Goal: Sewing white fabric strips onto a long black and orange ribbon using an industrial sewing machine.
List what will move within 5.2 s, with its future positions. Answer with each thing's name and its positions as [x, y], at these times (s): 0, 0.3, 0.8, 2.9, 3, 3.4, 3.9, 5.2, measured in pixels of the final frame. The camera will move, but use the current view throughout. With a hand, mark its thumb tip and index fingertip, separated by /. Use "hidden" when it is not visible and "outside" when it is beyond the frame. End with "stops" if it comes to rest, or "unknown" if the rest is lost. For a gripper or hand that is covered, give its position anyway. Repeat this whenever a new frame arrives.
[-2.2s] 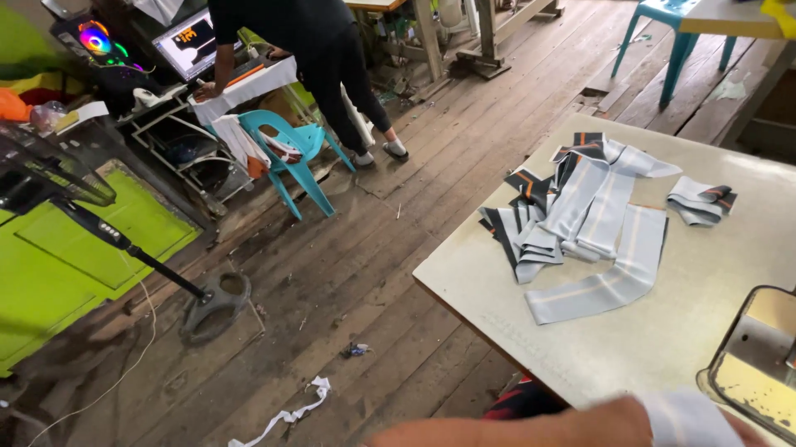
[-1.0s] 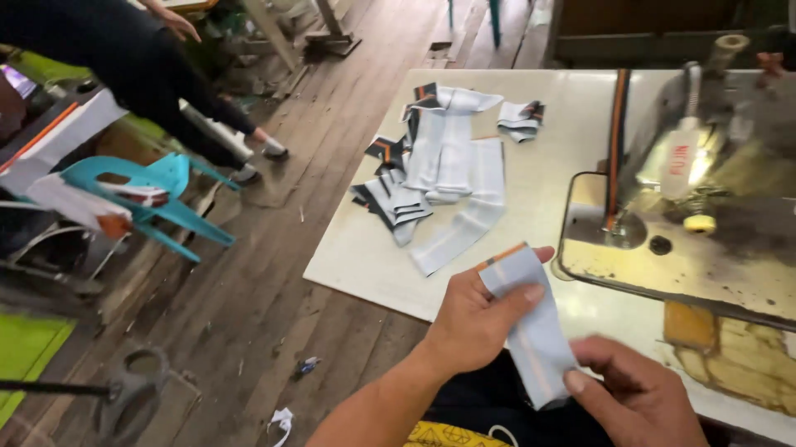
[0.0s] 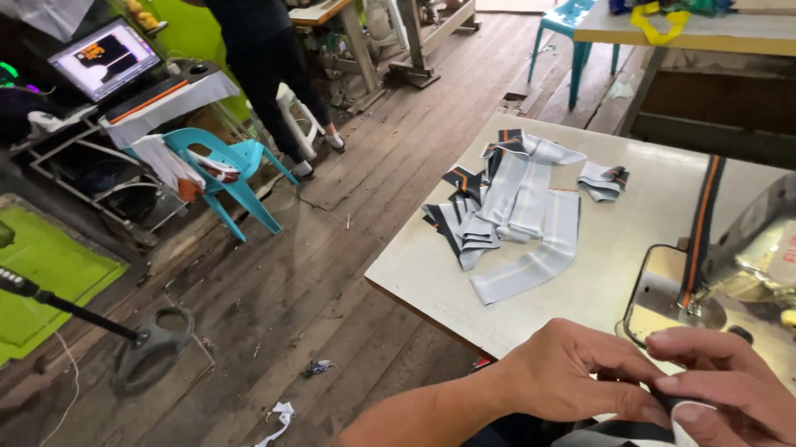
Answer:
black fabric strip with orange stripe and white reverse: [634, 430] [629, 394] [656, 397] [628, 378] [629, 377] [629, 382] [647, 393] [659, 389]
left hand: [656, 408]/[669, 387] [654, 362]/[666, 337] [687, 373]/[682, 347] [631, 364]/[636, 366] [634, 364]/[633, 371] [642, 358]/[633, 367] [659, 343]/[665, 342] [699, 325]/[691, 319]
right hand: [685, 407]/[663, 380] [680, 422]/[680, 329] [673, 367]/[676, 365] [614, 397]/[594, 402] [611, 392]/[592, 400] [612, 393]/[594, 398] [637, 398]/[624, 368] [644, 364]/[640, 360]

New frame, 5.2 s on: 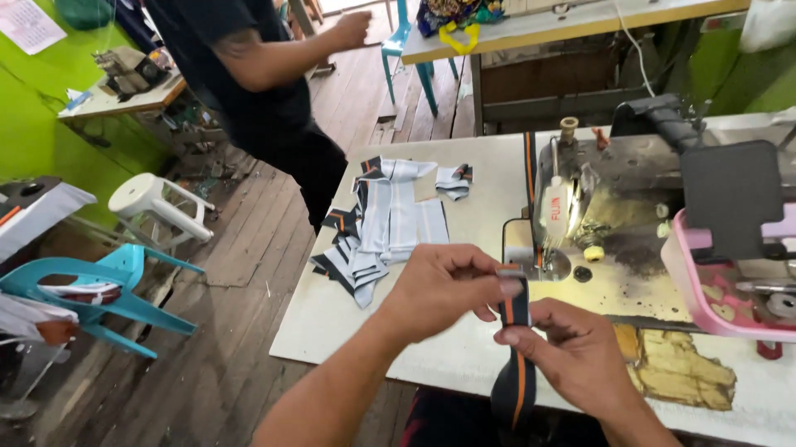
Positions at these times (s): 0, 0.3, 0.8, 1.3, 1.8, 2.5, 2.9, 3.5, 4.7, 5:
black fabric strip with orange stripe and white reverse: [516, 353] [511, 340] [507, 331] [509, 323] [525, 335] [537, 332] [541, 332] [549, 350] stops
left hand: [515, 289]/[513, 285] [501, 267]/[499, 270] [495, 250]/[490, 258] [495, 253]/[492, 258] [511, 268]/[507, 275] [527, 275]/[518, 279] [525, 268]/[517, 274] [544, 285]/[540, 288] [533, 272]/[531, 274] [547, 293]/[547, 286]
right hand: [505, 334]/[504, 331] [511, 324]/[498, 322] [499, 330]/[490, 305] [506, 322]/[497, 335] [524, 339]/[515, 348] [542, 345]/[529, 360] [541, 347]/[540, 340] [565, 358]/[544, 342] [565, 328]/[548, 300] [566, 329]/[549, 300]

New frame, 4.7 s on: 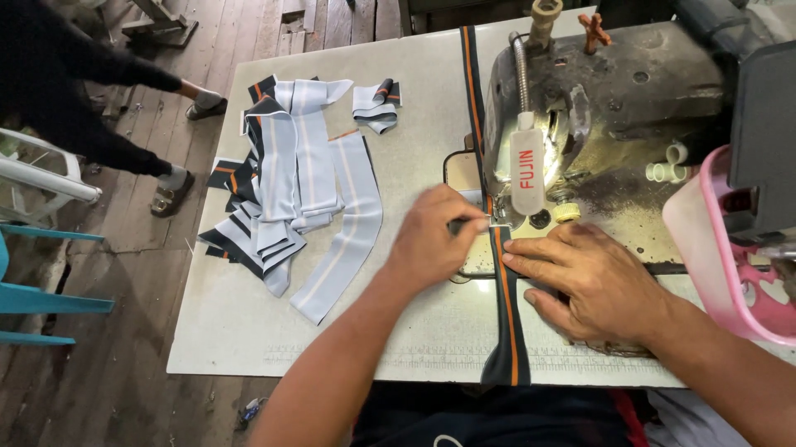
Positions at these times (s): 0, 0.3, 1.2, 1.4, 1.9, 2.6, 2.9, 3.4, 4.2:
left hand: [485, 222]/[483, 224] [506, 252]/[505, 241] [503, 254]/[495, 242] [503, 253]/[495, 241] [499, 249]/[491, 242] [471, 230]/[475, 225] [504, 261]/[500, 231] [504, 258]/[502, 235] [500, 249]/[494, 234]
right hand: [528, 290]/[507, 258] [529, 291]/[508, 258] [533, 295]/[507, 255] [533, 295]/[507, 255] [534, 296]/[509, 253] [535, 296]/[509, 252] [535, 295]/[509, 250] [532, 293]/[512, 249] [529, 288]/[509, 238]

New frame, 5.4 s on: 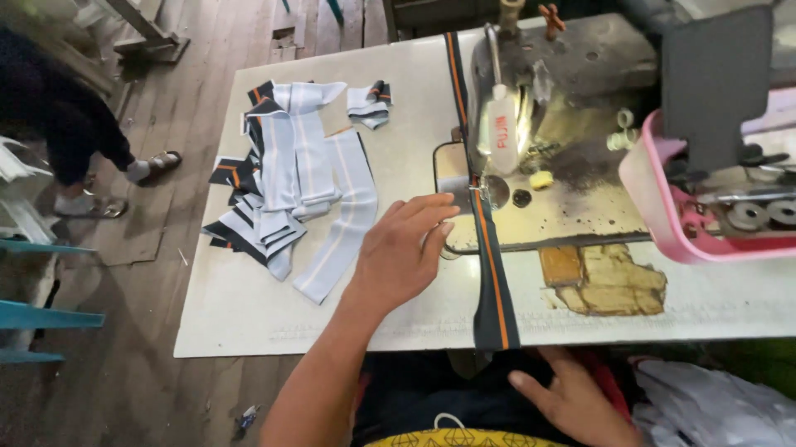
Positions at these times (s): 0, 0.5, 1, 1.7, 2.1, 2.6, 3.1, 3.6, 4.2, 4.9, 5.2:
black fabric strip with orange stripe and white reverse: [493, 279] [570, 267] [511, 296] [497, 299] [499, 298] [500, 295] [498, 286] [493, 285] [490, 279] stops
left hand: [444, 225]/[457, 211] [425, 257]/[439, 247] [435, 248]/[449, 239] [489, 253]/[485, 234] [497, 273]/[484, 234] [502, 285]/[480, 241] [503, 286]/[482, 244] [498, 285]/[481, 241] [495, 277]/[479, 242] [492, 273]/[482, 234] [491, 273]/[480, 234]
right hand: [515, 375]/[519, 328] [624, 330]/[637, 310] [544, 409]/[567, 418] [513, 414]/[533, 426] [501, 401]/[516, 409] [527, 402]/[519, 388] [516, 332]/[510, 308] [510, 334]/[501, 310] [508, 333]/[500, 306] [507, 334]/[493, 303] [502, 334]/[490, 303]

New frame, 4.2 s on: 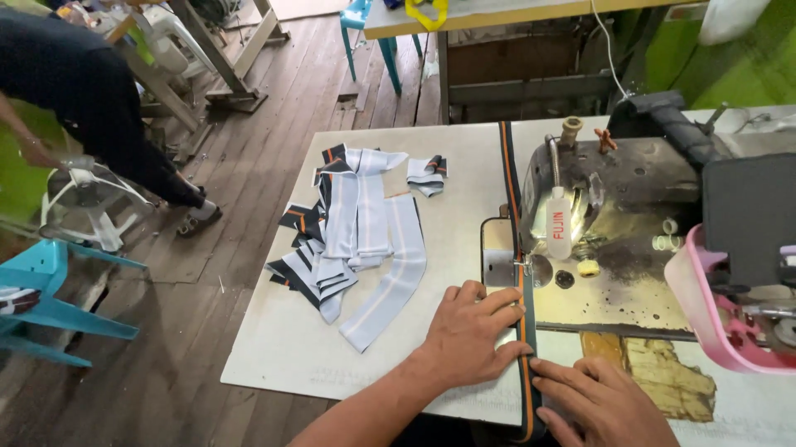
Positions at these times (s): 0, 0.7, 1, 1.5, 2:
black fabric strip with orange stripe and white reverse: [526, 351] [527, 351] [526, 352] [527, 344] [525, 334]
left hand: [532, 349]/[519, 313] [529, 345]/[522, 306] [528, 345]/[519, 306] [526, 327]/[519, 292] [525, 292]/[521, 263]
right hand: [541, 410]/[534, 381] [541, 410]/[528, 376] [536, 409]/[525, 375] [531, 398]/[524, 351] [529, 369]/[527, 315]

